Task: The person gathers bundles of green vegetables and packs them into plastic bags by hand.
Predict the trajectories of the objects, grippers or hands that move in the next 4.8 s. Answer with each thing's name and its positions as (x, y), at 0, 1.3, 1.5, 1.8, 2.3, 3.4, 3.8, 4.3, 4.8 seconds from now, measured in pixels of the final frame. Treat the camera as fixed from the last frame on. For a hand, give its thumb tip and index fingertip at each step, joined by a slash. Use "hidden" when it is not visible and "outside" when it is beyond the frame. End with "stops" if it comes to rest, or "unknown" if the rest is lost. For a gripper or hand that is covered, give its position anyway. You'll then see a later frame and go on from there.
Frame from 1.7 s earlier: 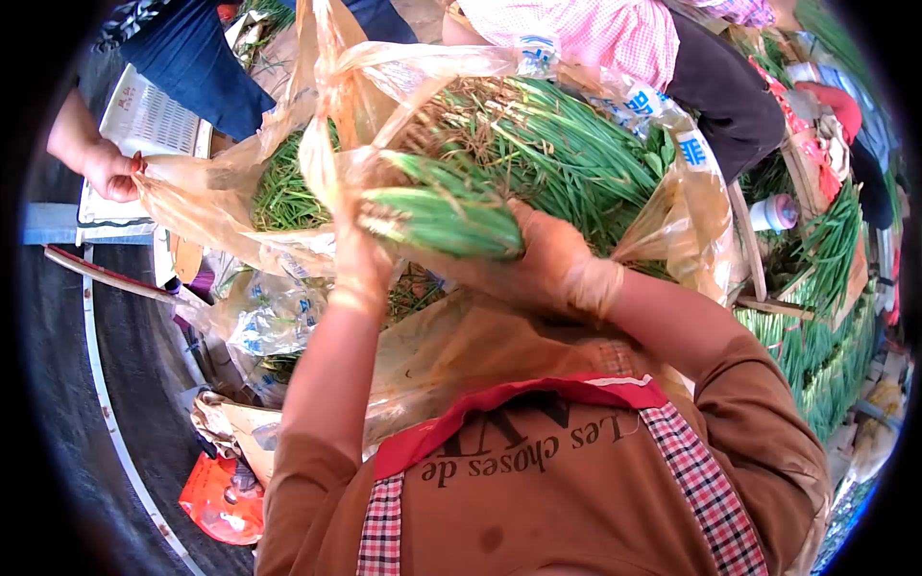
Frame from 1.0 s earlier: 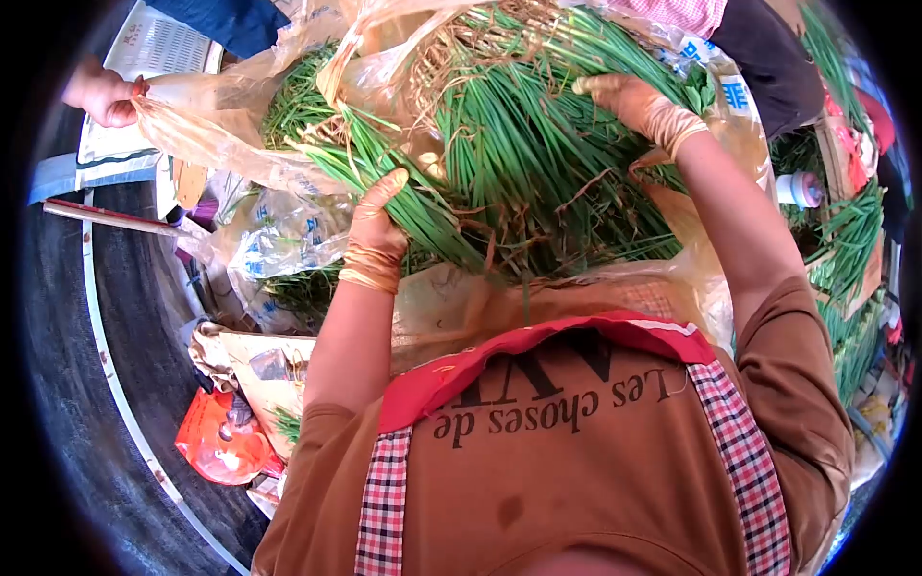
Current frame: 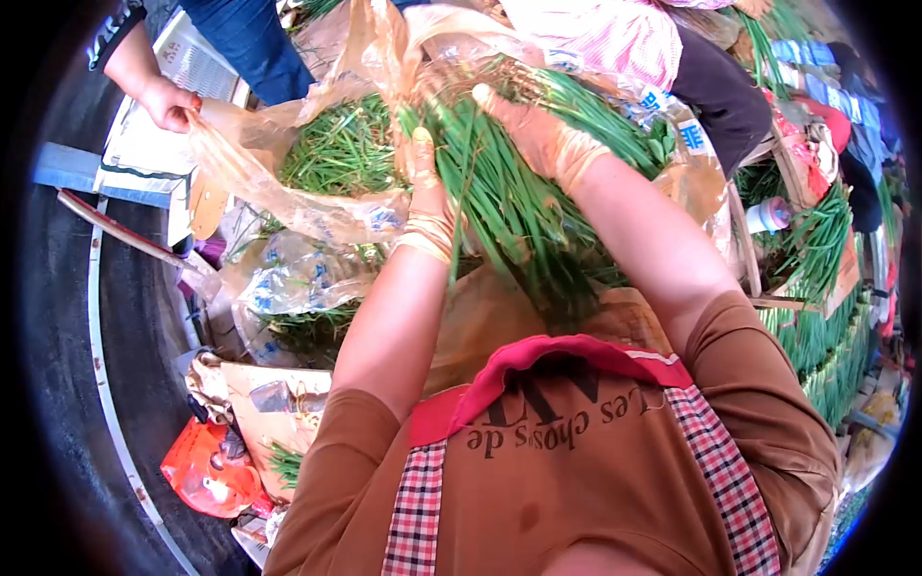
bundle of green chives: (497, 187) (485, 128) (335, 105) (329, 205) (310, 175) hidden hidden hidden hidden
bundle of green chives: hidden hidden hidden hidden hidden (543, 124) (580, 107) (498, 157) (539, 164)
large orange plastic bag with blue characters: (576, 166) (576, 166) (576, 166) (576, 166) (576, 166) (566, 168) (559, 186) stops
left hand: (418, 133)/(450, 125) (500, 235)/(441, 102) (354, 149)/(304, 92) (303, 156)/(319, 144) (259, 168)/(274, 158) (497, 41)/(466, 39) (560, 100)/(562, 116) (478, 137)/(496, 140) (518, 69)/(543, 81)
right hand: (482, 88)/(464, 89) (573, 150)/(457, 128) (359, 99)/(346, 67) (262, 178)/(288, 135) (274, 158)/(270, 145) (599, 179)/(590, 101) (607, 109)/(586, 93) (520, 212)/(515, 160) (522, 140)/(525, 105)

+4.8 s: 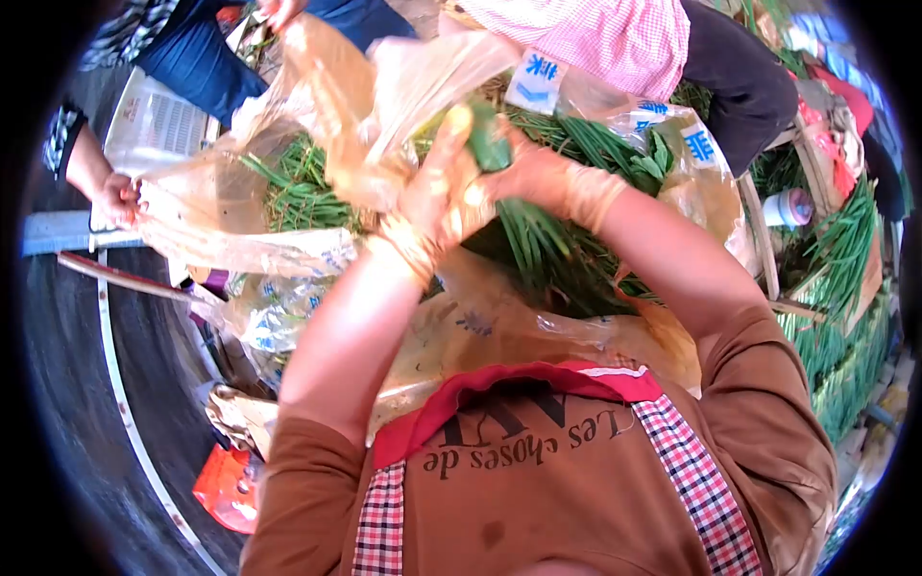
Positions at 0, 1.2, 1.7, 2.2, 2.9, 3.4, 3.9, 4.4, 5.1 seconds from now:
bundle of green chives: (511, 194) (337, 170) (329, 247) (290, 214) (306, 188) stops
few loose chive stalks: hidden hidden hidden hidden (468, 209) (388, 77) (330, 164) hidden hidden
bundle of green chives: hidden hidden hidden hidden hidden (508, 160) (506, 155) (629, 103) (375, 213)
large orange plastic bag with blue characters: (562, 202) (562, 202) (562, 202) (562, 202) (524, 208) (533, 192) stops
left hand: (447, 108)/(494, 106) (270, 299)/(255, 195) (235, 270)/(251, 244) (236, 208)/(259, 195) (404, 186)/(404, 140) (313, 89)/(319, 73) (232, 189)/(227, 175) (488, 258)/(496, 225) (265, 171)/(293, 140)
right hand: (474, 190)/(485, 128) (138, 223)/(189, 169) (290, 138)/(288, 163) (265, 149)/(287, 146) (539, 206)/(515, 191) (571, 155)/(565, 106) (551, 160)/(551, 111) (666, 92)/(608, 80) (348, 115)/(352, 140)

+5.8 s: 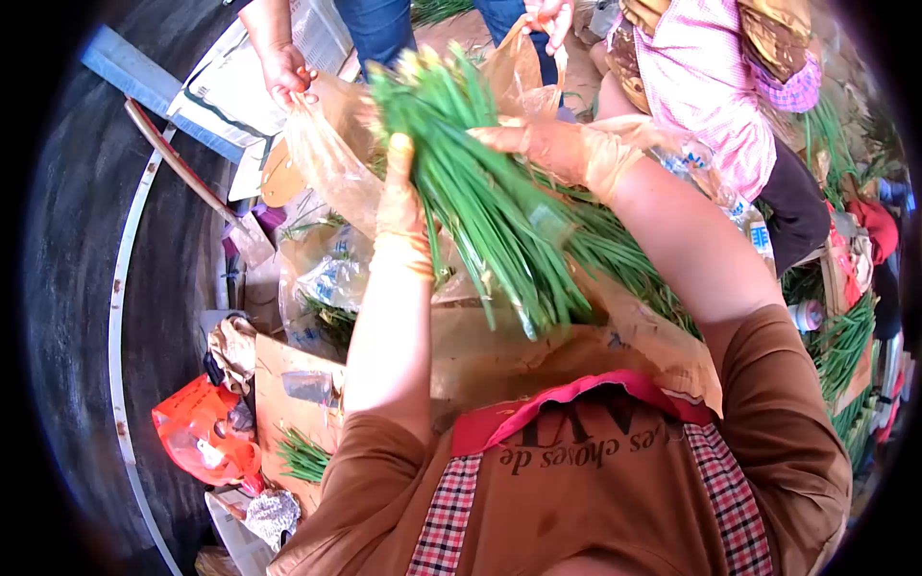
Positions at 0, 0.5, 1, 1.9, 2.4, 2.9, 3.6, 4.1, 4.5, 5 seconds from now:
bundle of green chives: (483, 187) (359, 163) (348, 127) (427, 164) (467, 165) stops
bundle of green chives: hidden hidden hidden hidden hidden hidden (591, 279) (580, 295) (552, 277) (533, 328)
large orange plastic bag with blue characters: (634, 245) (634, 245) (634, 245) (634, 245) (658, 245) (668, 241) (633, 277) (616, 304) stops
left hand: (397, 141)/(438, 127) (352, 127)/(311, 97) (349, 164)/(320, 123) (449, 184)/(437, 181) (637, 237)/(643, 222) (632, 177)/(624, 178) (626, 179)/(619, 169) (615, 259)/(616, 238) (593, 242)/(597, 252) (518, 286)/(532, 287)
right hand: (472, 152)/(457, 146) (346, 196)/(257, 216) (335, 235)/(275, 253) (458, 137)/(441, 112) (622, 295)/(615, 296) (680, 220)/(683, 209) (633, 264)/(634, 241) (608, 294)/(613, 265) (591, 305)/(596, 263) (577, 283)/(605, 256)

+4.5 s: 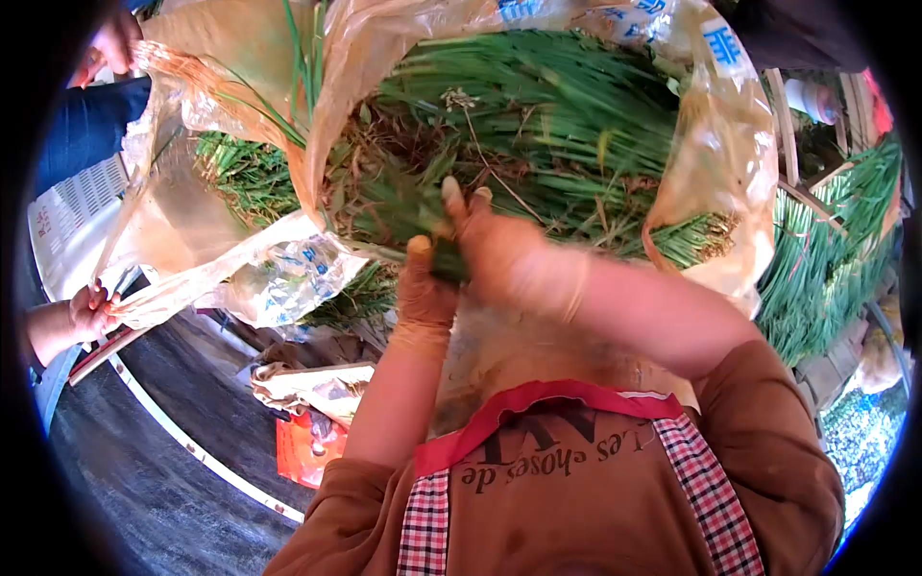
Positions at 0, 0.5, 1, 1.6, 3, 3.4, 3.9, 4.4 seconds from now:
bundle of green chives: (425, 216) (449, 260) (444, 265) (449, 270) (272, 280) (237, 179) stops
large orange plastic bag with blue characters: (540, 158) (540, 158) (540, 158) (540, 158) (540, 158) (540, 158) (599, 161) (593, 160)
left hand: (415, 236)/(449, 189) (392, 263)/(411, 237) (370, 274)/(397, 226) (360, 262)/(396, 219) (212, 321)/(182, 279) (206, 258)/(225, 236) (657, 195)/(651, 183) (688, 255)/(684, 256)
right hand: (477, 269)/(462, 188) (455, 216)/(474, 158) (420, 312)/(432, 240) (415, 291)/(431, 208) (167, 390)/(141, 308) (383, 162)/(386, 148) (755, 238)/(749, 236) (730, 148)/(729, 123)

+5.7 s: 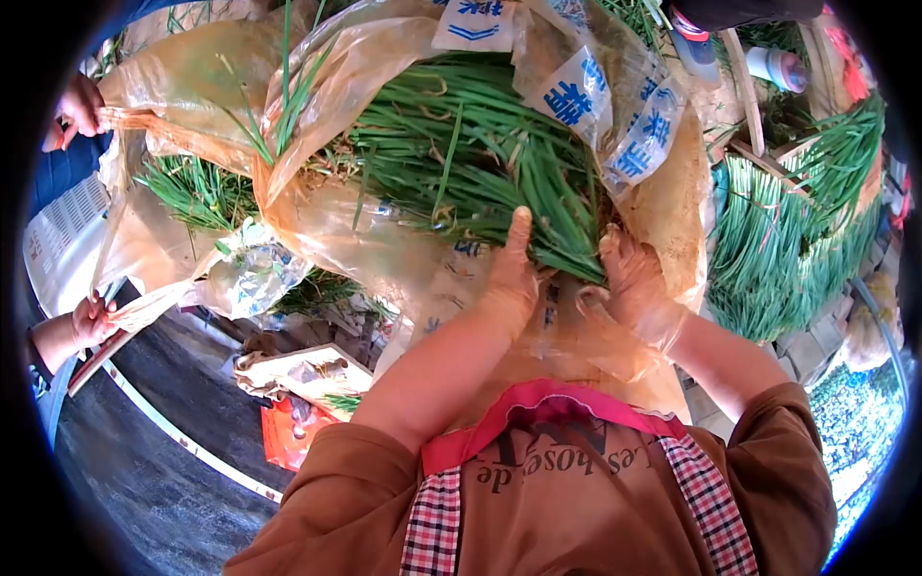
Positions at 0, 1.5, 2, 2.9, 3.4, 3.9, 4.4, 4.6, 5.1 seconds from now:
bundle of green chives: (519, 202) (500, 239) (489, 255) (194, 243) (180, 185) stops
bundle of green chives: hidden hidden hidden hidden hidden (446, 118) (446, 118) (471, 81) (470, 116)
large orange plastic bag with blue characters: (483, 166) (483, 166) (483, 166) (483, 166) (483, 166) (492, 147) (507, 138) stops
left hand: (526, 209)/(547, 210) (506, 249)/(503, 248) (489, 272)/(506, 265) (158, 324)/(160, 283) (272, 233)/(284, 211) (316, 85)/(319, 83) (377, 85)/(380, 42) (406, 37)/outside (410, 155)/(403, 105)
right hand: (588, 293)/(604, 244) (550, 234)/(573, 227) (552, 267)/(548, 250) (120, 294)/(138, 274) (469, 198)/(483, 206) (554, 173)/(571, 166) (430, 32)/(437, 63) (432, 168)/(401, 203) (432, 158)/(420, 150)

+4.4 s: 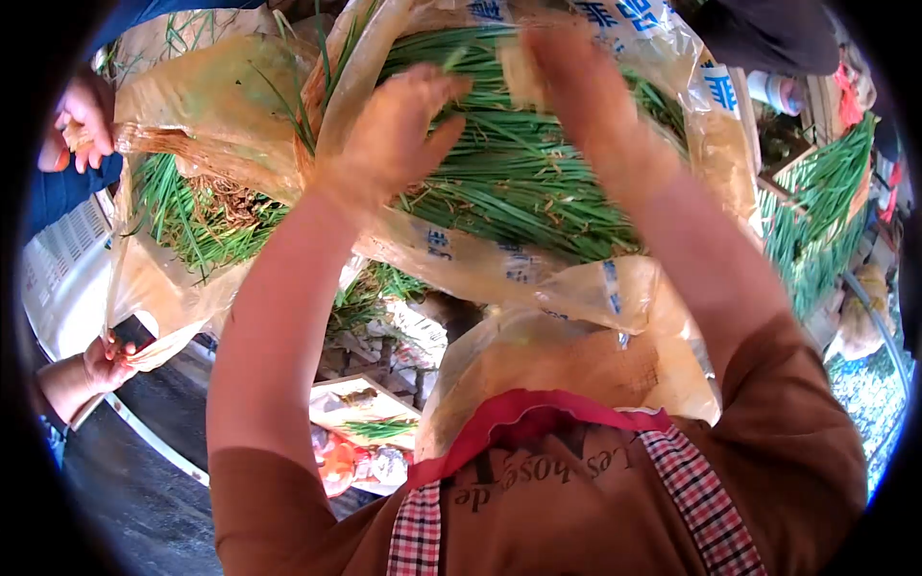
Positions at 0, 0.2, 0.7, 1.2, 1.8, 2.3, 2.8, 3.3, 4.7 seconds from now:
bundle of green chives: (504, 144) (518, 119) (517, 152) (526, 139) (513, 116) (496, 130) (466, 100) (435, 192) (214, 227)
left hand: (452, 126)/(454, 80) (463, 72)/(451, 15) (475, 197)/(466, 145) (457, 149)/(463, 42) (397, 116)/(440, 86) (371, 142)/(342, 105) (459, 168)/(364, 125) (372, 205)/(389, 182) (548, 270)/(549, 254)
right hand: (532, 87)/(519, 112) (493, 209)/(453, 239) (487, 197)/(471, 186) (472, 210)/(469, 199) (443, 229)/(449, 184) (547, 198)/(560, 187) (491, 161)/(538, 151) (515, 225)/(505, 225) (612, 281)/(616, 274)

